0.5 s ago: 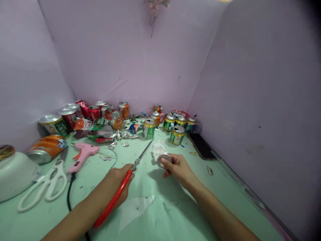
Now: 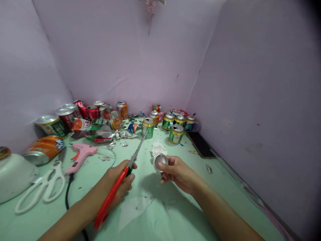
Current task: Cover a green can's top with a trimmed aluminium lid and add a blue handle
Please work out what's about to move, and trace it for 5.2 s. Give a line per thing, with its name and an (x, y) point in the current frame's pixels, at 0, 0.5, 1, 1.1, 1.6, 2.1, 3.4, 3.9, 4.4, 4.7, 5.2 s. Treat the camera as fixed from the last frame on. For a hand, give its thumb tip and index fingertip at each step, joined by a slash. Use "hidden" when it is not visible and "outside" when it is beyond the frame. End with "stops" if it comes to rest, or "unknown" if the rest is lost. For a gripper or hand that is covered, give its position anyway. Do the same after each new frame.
red and green handled scissors: (130, 165) (127, 168) (136, 173) (136, 173) (136, 173) (136, 173) (136, 173) (136, 173) (136, 173) (137, 175) (126, 156)
round aluminium lid: (160, 163) (159, 166) (153, 167) (153, 168) (150, 172) (148, 174) (145, 177) (151, 169) (152, 168) (157, 167) (169, 155)
left hand: (135, 173)/(136, 171) (127, 173)/(126, 171) (138, 181)/(139, 185) (142, 184)/(143, 189) (143, 187)/(144, 195) (143, 188)/(145, 198) (142, 189)/(146, 199) (143, 181)/(142, 183) (135, 175)/(132, 187) (123, 196)/(132, 177) (127, 169)/(130, 160)
right hand: (157, 164)/(159, 168) (156, 169)/(158, 172) (151, 177)/(151, 172) (149, 178)/(150, 173) (146, 184)/(147, 177) (146, 187)/(145, 180) (146, 189)/(141, 181) (152, 174)/(151, 171) (151, 171)/(152, 171) (152, 163)/(154, 168) (164, 152)/(162, 154)

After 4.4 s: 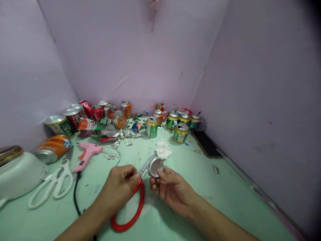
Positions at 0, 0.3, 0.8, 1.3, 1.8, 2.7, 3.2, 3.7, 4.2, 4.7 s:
red and green handled scissors: (140, 174) (141, 174) (129, 155) (144, 170) (147, 172) (144, 174) stops
round aluminium lid: (156, 167) (161, 166) (173, 155) (174, 157) (171, 164) (171, 166) (171, 165) (171, 164) (168, 167) (169, 167)
left hand: (140, 174)/(137, 186) (128, 195)/(137, 176) (132, 169)/(134, 159) (139, 183)/(146, 168) (140, 190)/(149, 169) (134, 185)/(144, 177) unknown
right hand: (156, 170)/(156, 171) (157, 162)/(158, 167) (169, 152)/(167, 153) (168, 154)/(169, 157) (163, 162)/(165, 165) (164, 167)/(165, 168) (164, 167)/(164, 167) (165, 166)/(164, 165) (161, 169)/(164, 169) (163, 169)/(164, 169)

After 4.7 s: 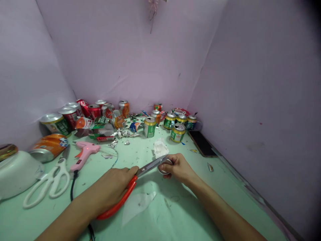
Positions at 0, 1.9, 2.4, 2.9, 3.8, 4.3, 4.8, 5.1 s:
red and green handled scissors: (139, 172) hidden (129, 166) stops
round aluminium lid: (166, 166) (185, 127) (187, 132) (186, 133) (195, 136) (182, 144) (182, 141) (190, 130)
short green can with yellow rim: (178, 133) (178, 133) (178, 133) (178, 133) (176, 159) (179, 162) (177, 160) (176, 160)
right hand: (159, 167)/(160, 168) (183, 113)/(181, 114) (187, 139)/(182, 129) (187, 139)/(183, 133) (193, 148)/(188, 132) (179, 156)/(175, 142) (181, 152)/(178, 138) (202, 134)/(185, 128)

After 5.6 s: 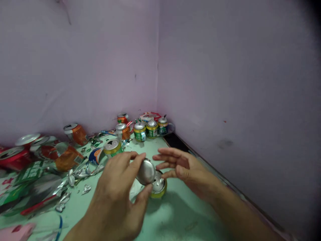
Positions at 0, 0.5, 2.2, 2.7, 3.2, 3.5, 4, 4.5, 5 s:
round aluminium lid: (145, 171) (157, 179) (152, 184) (152, 184) (153, 183) stops
short green can with yellow rim: (158, 186) (159, 185) (151, 190) (151, 190) (151, 190) (151, 191) (154, 188) (154, 191) (154, 191)
left hand: (143, 182)/(147, 157) (155, 188)/(160, 175) unknown
right hand: (175, 171)/(159, 151) (160, 207)/(154, 163) (169, 181)/(162, 170) (162, 184)/(157, 165) (158, 190)/(149, 170) (157, 188)/(150, 167) (172, 178)/(165, 162) (176, 192)/(164, 174) (160, 182)/(161, 168)

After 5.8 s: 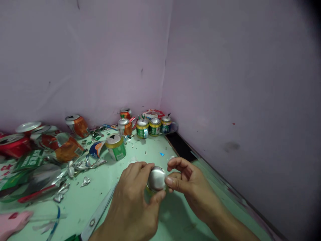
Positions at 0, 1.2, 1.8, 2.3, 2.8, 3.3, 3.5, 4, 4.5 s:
round aluminium lid: (157, 179) (158, 180) (158, 179) (157, 180) (162, 177) (144, 194) (132, 200) (116, 230) outside
short green can with yellow rim: (153, 191) (160, 183) (159, 183) (157, 185) (163, 175) (165, 157) (155, 153) (153, 148) (153, 148)
left hand: (157, 188)/(157, 169) (158, 187)/(156, 167) (158, 187)/(154, 164) (134, 183)/(134, 165) (147, 172)/(143, 161) (143, 169)/(151, 171) (133, 174)/(141, 174) (108, 196)/(126, 188) (91, 240)/(105, 212)
right hand: (165, 180)/(169, 167) (160, 198)/(160, 160) (159, 197)/(157, 165) (157, 200)/(157, 166) (167, 187)/(163, 163) (164, 173)/(148, 165) (154, 158)/(156, 140) (141, 192)/(143, 172) outside

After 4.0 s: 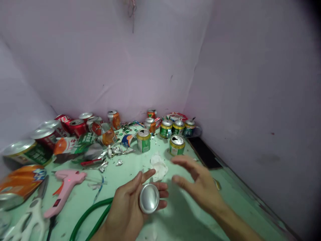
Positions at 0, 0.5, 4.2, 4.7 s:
round aluminium lid: (149, 198) (151, 231) (166, 211) (165, 207)
left hand: (145, 171)/(155, 171) (137, 195)/(141, 183) unknown
right hand: (171, 174)/(172, 161) (145, 224)/(152, 220) (159, 207)/(161, 220) (161, 204)/(161, 213)

